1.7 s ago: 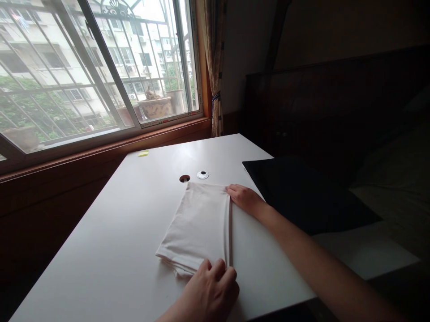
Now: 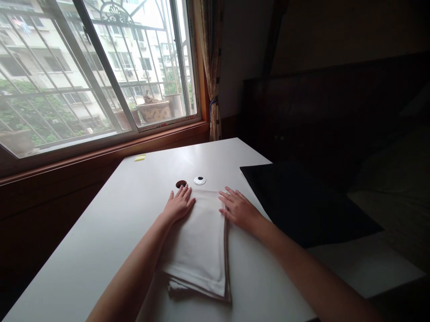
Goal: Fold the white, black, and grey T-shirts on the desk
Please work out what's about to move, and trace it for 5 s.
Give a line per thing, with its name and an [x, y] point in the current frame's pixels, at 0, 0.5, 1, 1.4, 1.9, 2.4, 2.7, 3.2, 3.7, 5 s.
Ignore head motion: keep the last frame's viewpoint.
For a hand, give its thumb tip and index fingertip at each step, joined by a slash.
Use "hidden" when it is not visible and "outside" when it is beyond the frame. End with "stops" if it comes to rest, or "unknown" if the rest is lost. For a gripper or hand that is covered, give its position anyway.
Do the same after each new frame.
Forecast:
white T-shirt: [197, 241] [190, 231] [194, 230] [196, 240] [198, 245] [208, 255] [207, 255] [206, 253] [199, 253] [200, 217]
left hand: [195, 198]/[192, 189] [171, 200]/[167, 192] [154, 234]/[143, 246] [187, 224]/[194, 212] [181, 221]/[185, 218] [184, 235]/[179, 242] [183, 219]/[177, 204] [179, 214]/[173, 199] [166, 222]/[167, 203] [178, 219]/[184, 206]
right hand: [220, 211]/[215, 199] [214, 239]/[203, 223] [228, 205]/[224, 199] [219, 227]/[220, 224] [224, 219]/[219, 208] [225, 208]/[230, 208] [220, 214]/[221, 211] [218, 218]/[218, 204] [215, 223]/[210, 198] [220, 214]/[215, 205]

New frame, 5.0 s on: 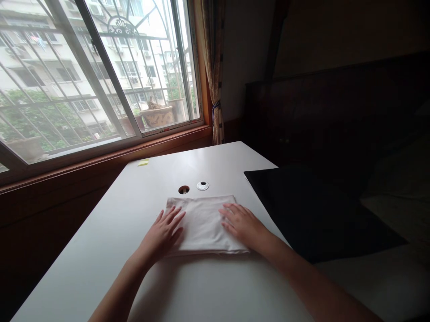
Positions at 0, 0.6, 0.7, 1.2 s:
left hand: [180, 228]/[186, 214] [183, 207]/[181, 198] [173, 209]/[169, 199] [166, 218]/[153, 202]
right hand: [224, 222]/[219, 212] [220, 229]/[215, 214] [220, 229]/[215, 214] [232, 221]/[231, 205]

